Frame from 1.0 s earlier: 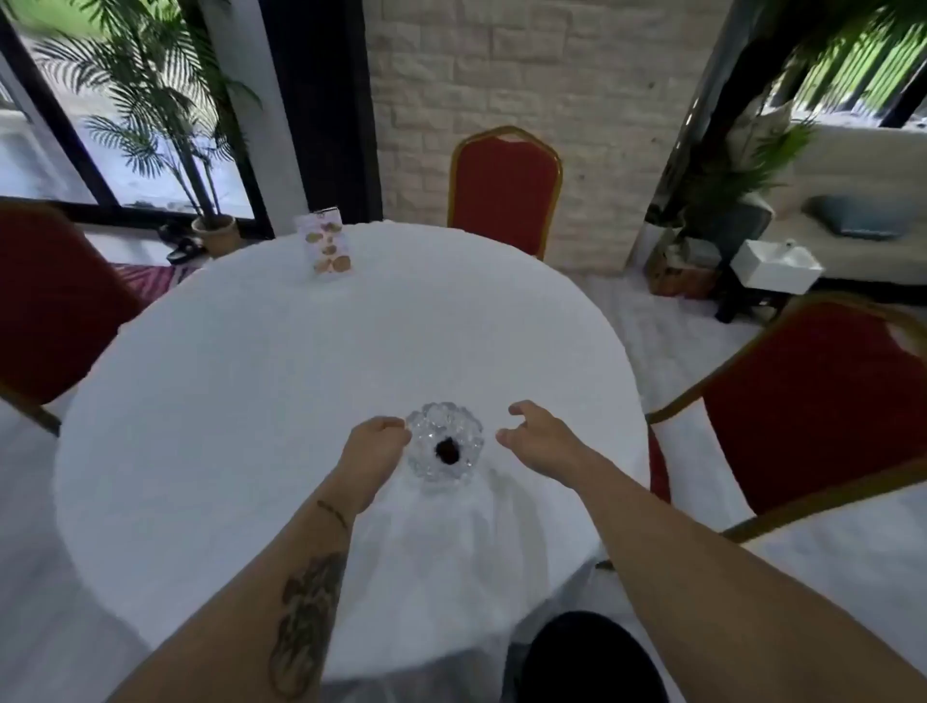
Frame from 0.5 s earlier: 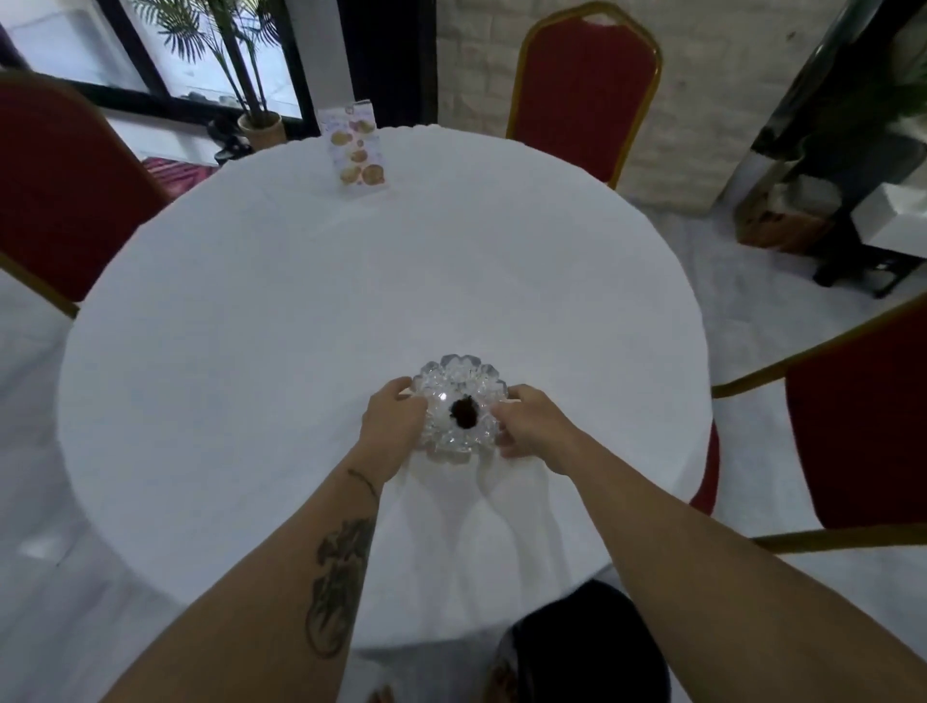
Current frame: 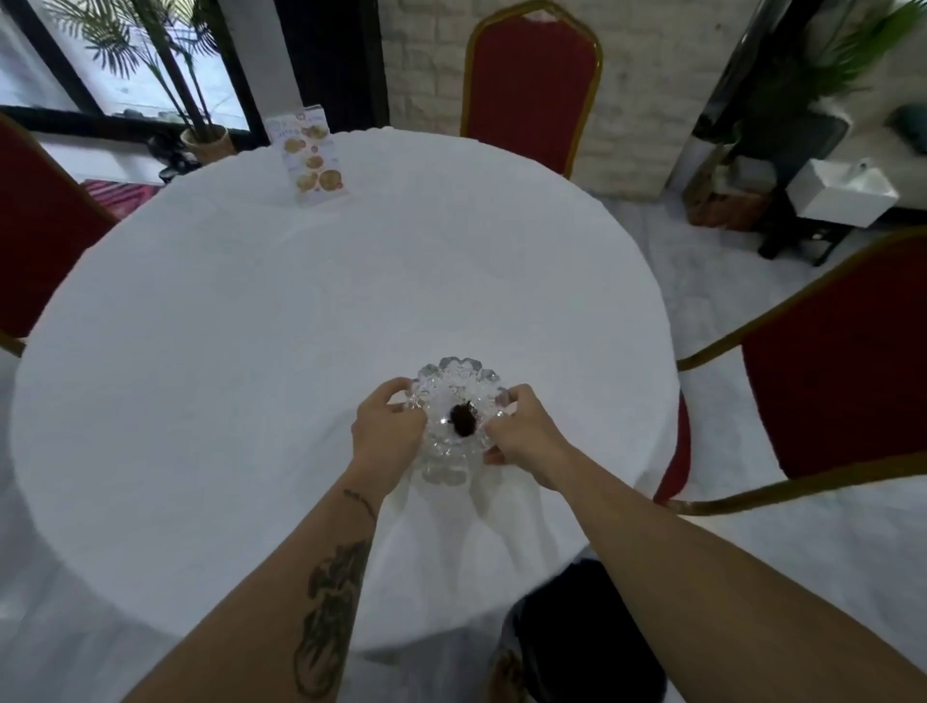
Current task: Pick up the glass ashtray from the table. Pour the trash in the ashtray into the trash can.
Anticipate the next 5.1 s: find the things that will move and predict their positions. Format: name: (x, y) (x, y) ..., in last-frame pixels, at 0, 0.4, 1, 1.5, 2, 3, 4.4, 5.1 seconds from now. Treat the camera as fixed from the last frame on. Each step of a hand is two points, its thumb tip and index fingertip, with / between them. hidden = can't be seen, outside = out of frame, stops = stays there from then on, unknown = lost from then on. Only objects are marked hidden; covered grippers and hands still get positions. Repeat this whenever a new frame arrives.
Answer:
clear glass ashtray: (458, 407) (519, 493) (672, 693) (649, 669) (614, 619) (602, 605) (598, 636) (599, 631)
dark brown clump of trash: (462, 419) (522, 515) outside (653, 685) (616, 627) hidden hidden hidden
left hand: (420, 418)/(423, 388) (471, 489)/(483, 454) (616, 668)/(635, 612) (610, 654)/(619, 606) (585, 610)/(602, 589) (583, 583)/(592, 573) (576, 622)/(597, 601) (586, 621)/(599, 606)
right hand: (490, 430)/(494, 409) (546, 535)/(546, 500) outside/(694, 690) (677, 696)/(671, 677) (648, 625)/(637, 617) (611, 626)/(624, 602) (595, 678)/(628, 620) (599, 665)/(623, 622)

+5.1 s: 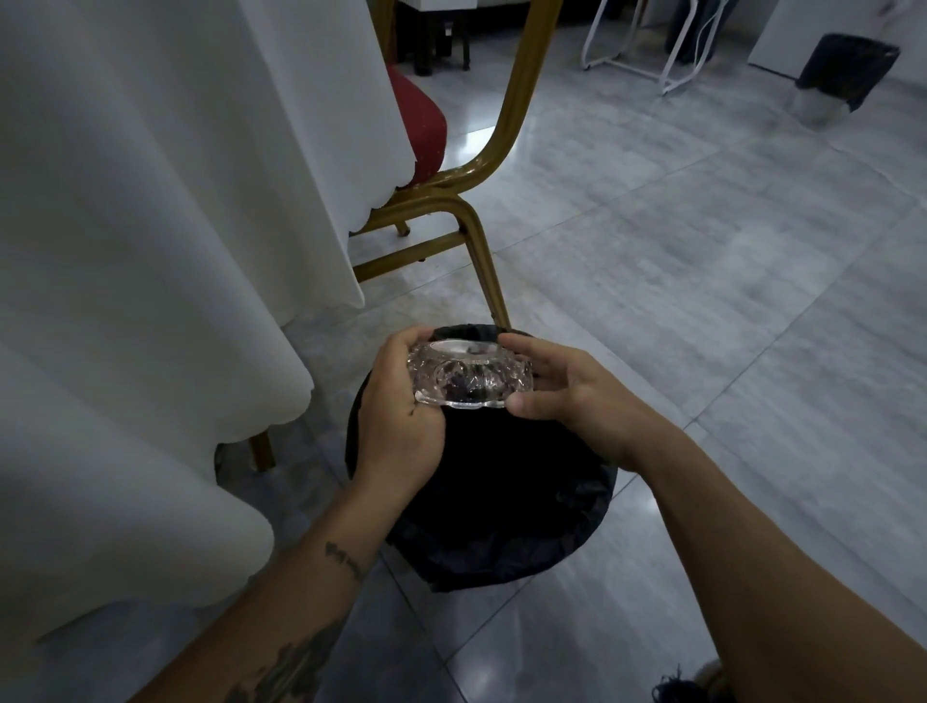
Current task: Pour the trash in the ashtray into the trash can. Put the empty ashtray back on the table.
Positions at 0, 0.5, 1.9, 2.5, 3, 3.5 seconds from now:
clear glass ashtray: (468, 373) (472, 393) hidden hidden hidden hidden
left hand: (440, 378)/(439, 332) (438, 386)/(456, 373) unknown
right hand: (500, 414)/(494, 342) (514, 349)/(499, 368) unknown

